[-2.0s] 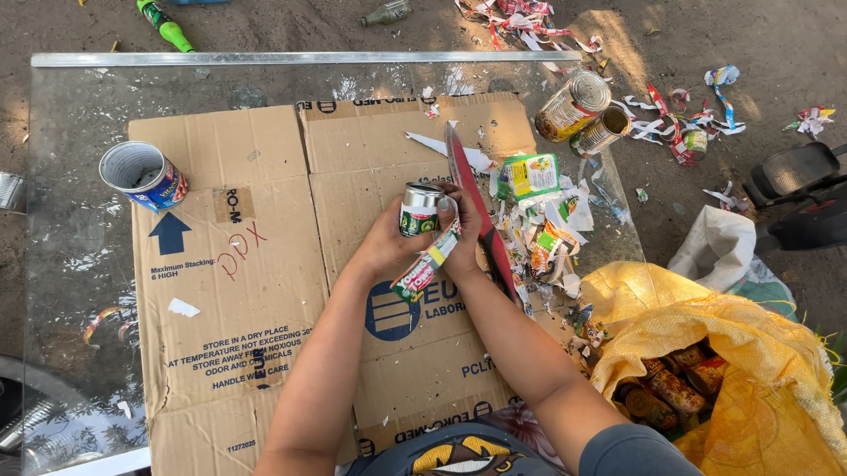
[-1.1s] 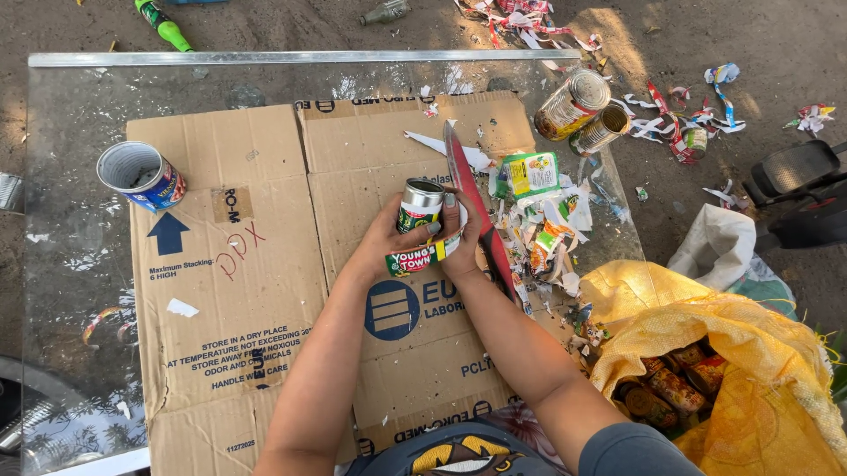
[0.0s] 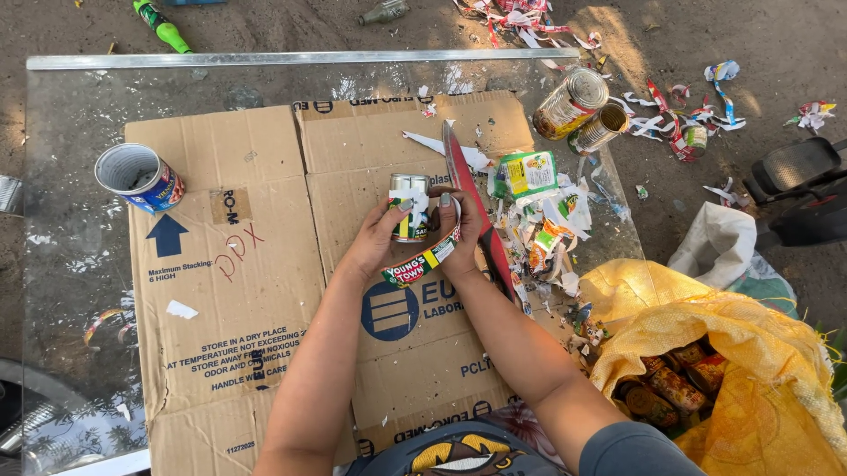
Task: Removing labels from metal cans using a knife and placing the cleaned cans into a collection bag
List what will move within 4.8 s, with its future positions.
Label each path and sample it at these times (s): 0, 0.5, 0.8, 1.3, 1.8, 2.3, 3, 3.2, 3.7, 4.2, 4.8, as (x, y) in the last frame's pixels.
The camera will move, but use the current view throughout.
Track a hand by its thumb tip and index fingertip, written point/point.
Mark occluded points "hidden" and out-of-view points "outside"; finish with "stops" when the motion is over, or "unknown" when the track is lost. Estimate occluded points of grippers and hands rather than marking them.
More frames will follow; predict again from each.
Young's Town paper label: (426, 260) (423, 253) (425, 265) (407, 273) (404, 272) (406, 275) (415, 276) (408, 268) (409, 260) (404, 261) (408, 254)
left hand: (409, 209)/(414, 200) (398, 201)/(406, 191) (394, 200)/(400, 188) (400, 203)/(401, 193) (403, 203)/(402, 196) (400, 203)/(399, 195) (402, 202)/(401, 195) (403, 201)/(403, 195) (408, 206)/(406, 187) (422, 216)/(405, 177) (411, 205)/(408, 183)
right hand: (446, 197)/(445, 208) (447, 196)/(447, 196) (446, 204)/(437, 198) (409, 223)/(419, 200) (410, 218)/(418, 201) (410, 215)/(415, 198) (414, 214)/(419, 209) (421, 209)/(425, 211) (428, 204)/(427, 210) (430, 204)/(427, 210) (420, 203)/(432, 206)

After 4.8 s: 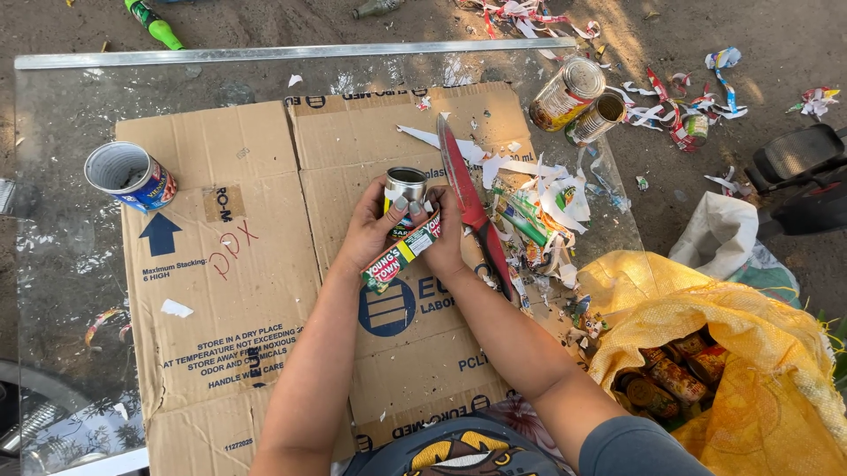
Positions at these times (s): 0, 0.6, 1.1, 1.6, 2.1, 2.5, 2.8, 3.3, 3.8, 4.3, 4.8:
Young's Town paper label: (404, 251) (403, 256) (408, 258) (406, 257) (406, 254) (405, 253) (405, 255) (414, 254) (420, 256) (419, 252) (422, 240)
left hand: (405, 202)/(403, 180) (388, 193)/(395, 181) (420, 215)/(403, 192) (397, 196)/(397, 185) (416, 213)/(400, 184) (405, 202)/(400, 183) (424, 229)/(402, 192) (427, 234)/(402, 190) (425, 235)/(404, 188) (426, 229)/(401, 200) (427, 234)/(397, 193)

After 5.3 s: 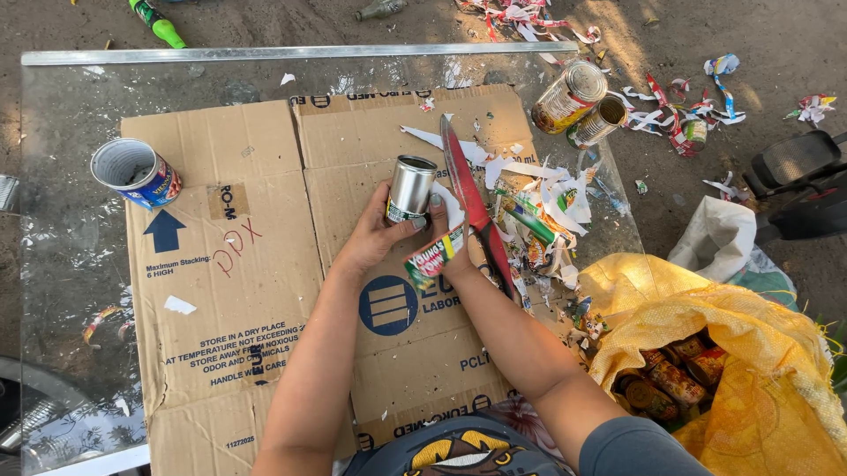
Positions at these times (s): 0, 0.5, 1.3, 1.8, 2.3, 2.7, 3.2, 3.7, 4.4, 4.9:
small silver sardine can: (410, 190) (412, 191) (409, 194) (410, 192) (409, 192) (409, 187) (407, 190) (410, 190) (392, 199) (389, 201)
Young's Town paper label: (445, 245) (459, 236) (462, 236) (471, 237) (451, 257) (455, 251) (454, 253) (455, 246) (436, 279) (439, 277)
left hand: (425, 223)/(410, 185) (426, 233)/(413, 185) (433, 228)/(409, 190) (427, 228)/(414, 194) (431, 226)/(409, 186) (421, 221)/(409, 183) (426, 228)/(410, 187) (421, 225)/(411, 188) (412, 214)/(400, 196) (393, 193)/(398, 187)
right hand: (431, 192)/(424, 185) (426, 202)/(421, 202) (422, 202)/(418, 203) (429, 199)/(427, 187) (433, 199)/(424, 208) (428, 198)/(428, 190) (432, 196)/(422, 208) (431, 197)/(431, 190) (415, 212)/(412, 213) (415, 213)/(410, 214)

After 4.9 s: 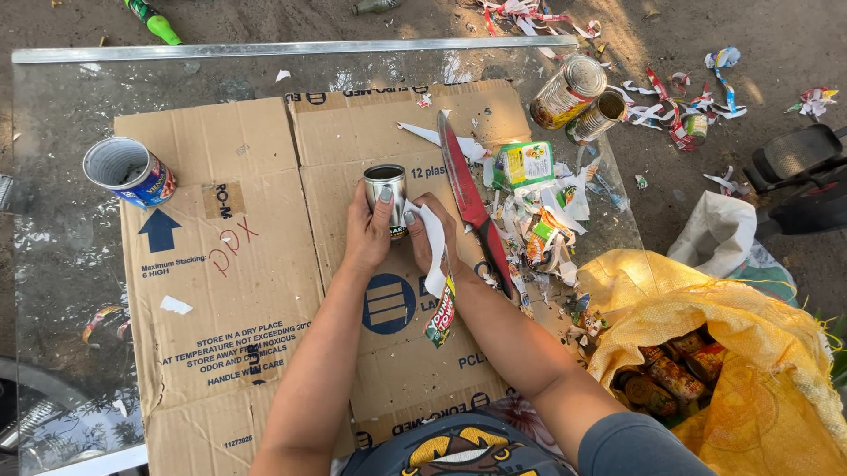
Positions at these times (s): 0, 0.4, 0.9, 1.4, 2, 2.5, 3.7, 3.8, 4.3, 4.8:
Young's Town paper label: (437, 275) (429, 275) (413, 267) (413, 263) (402, 266) (401, 264) (403, 273) (403, 274) (404, 271) (414, 277)
left hand: (389, 191)/(395, 185) (372, 194)/(373, 184) (367, 188)/(379, 169) (400, 192)/(389, 186) (394, 193)/(389, 178) (386, 192)/(388, 175) (409, 196)/(386, 181) (403, 191)/(379, 180) (392, 186)/(383, 181) (395, 195)/(377, 180)

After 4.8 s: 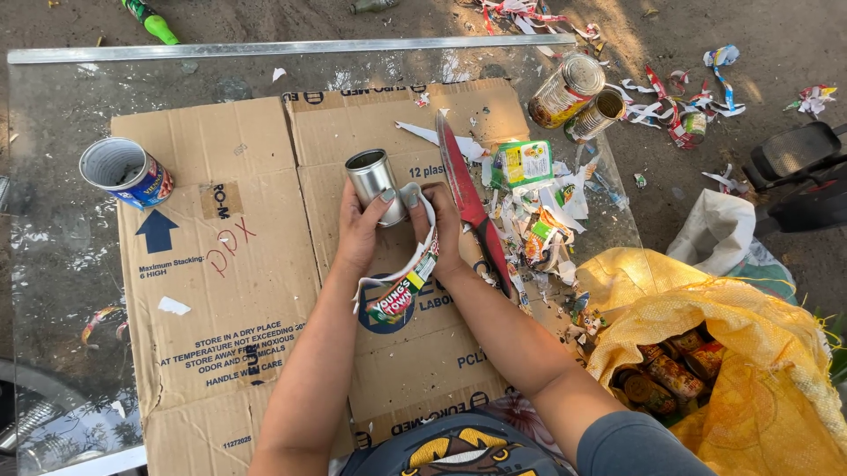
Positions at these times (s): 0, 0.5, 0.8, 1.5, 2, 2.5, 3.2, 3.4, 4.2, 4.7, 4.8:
small silver sardine can: (375, 186) (369, 191) (369, 193) (372, 199) (353, 190) (337, 193) (384, 218) (365, 209) (358, 205) (381, 215) (385, 220)
Young's Town paper label: (413, 276) (403, 254) (404, 252) (395, 264) (401, 243) (402, 226) (417, 220) (405, 209) (411, 218) (424, 211) (417, 225)
left hand: (392, 194)/(375, 179) (367, 187)/(374, 177) (361, 184)/(365, 175) (365, 184)/(371, 184) (330, 178)/(367, 165) (308, 183)/(358, 162) (381, 218)/(392, 195) (351, 204)/(365, 185) (339, 190)/(382, 172) (374, 194)/(394, 195) (378, 200)/(393, 202)
right hand: (411, 197)/(415, 207) (432, 191)/(420, 182) (410, 206)/(420, 197) (396, 212)/(403, 234) (420, 195)/(433, 209) (433, 183)/(439, 174) (410, 209)/(427, 180) (410, 233)/(405, 183) (413, 206)/(402, 220) (441, 204)/(433, 195) (421, 198)/(416, 214)

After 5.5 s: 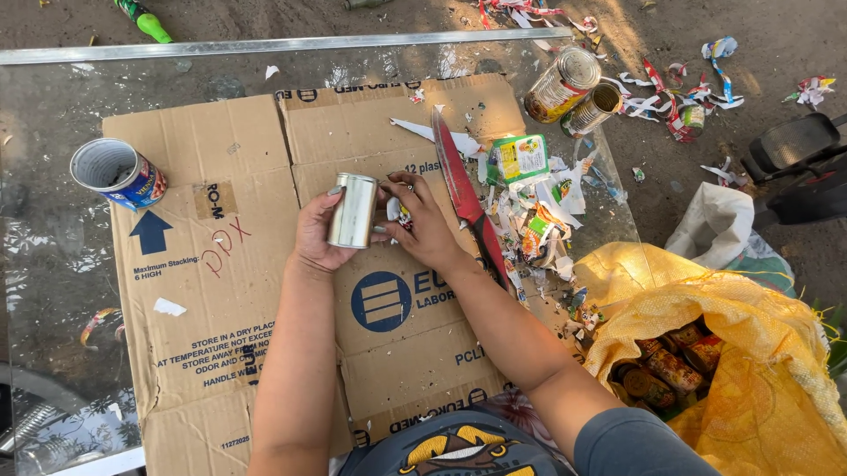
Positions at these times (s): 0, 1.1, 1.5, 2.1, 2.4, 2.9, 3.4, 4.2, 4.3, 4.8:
small silver sardine can: (352, 210) (374, 210) (368, 204) (370, 204) (371, 205) (370, 205) (378, 215) (370, 207) (372, 206) (372, 187)
Young's Town paper label: (400, 214) (416, 209) (421, 207) (419, 202) (423, 210) (412, 200) (439, 185) (483, 159) (478, 142) (478, 142)
left hand: (339, 185)/(369, 183) (374, 195)/(385, 185) (363, 187)/(375, 189) (367, 188)/(376, 189) (366, 188)/(375, 188) (367, 189)/(377, 186) (380, 199)/(390, 190) (356, 181)/(382, 191) (360, 179)/(380, 186) (346, 174)/(359, 174)
right hand: (377, 225)/(381, 182) (429, 190)/(421, 228) (431, 191)/(420, 181) (423, 189)/(406, 194) (426, 191)/(414, 197) (409, 192)/(400, 188) (405, 195)/(396, 208) (452, 178)/(460, 146) (446, 181)/(458, 140) (372, 220)/(385, 169)

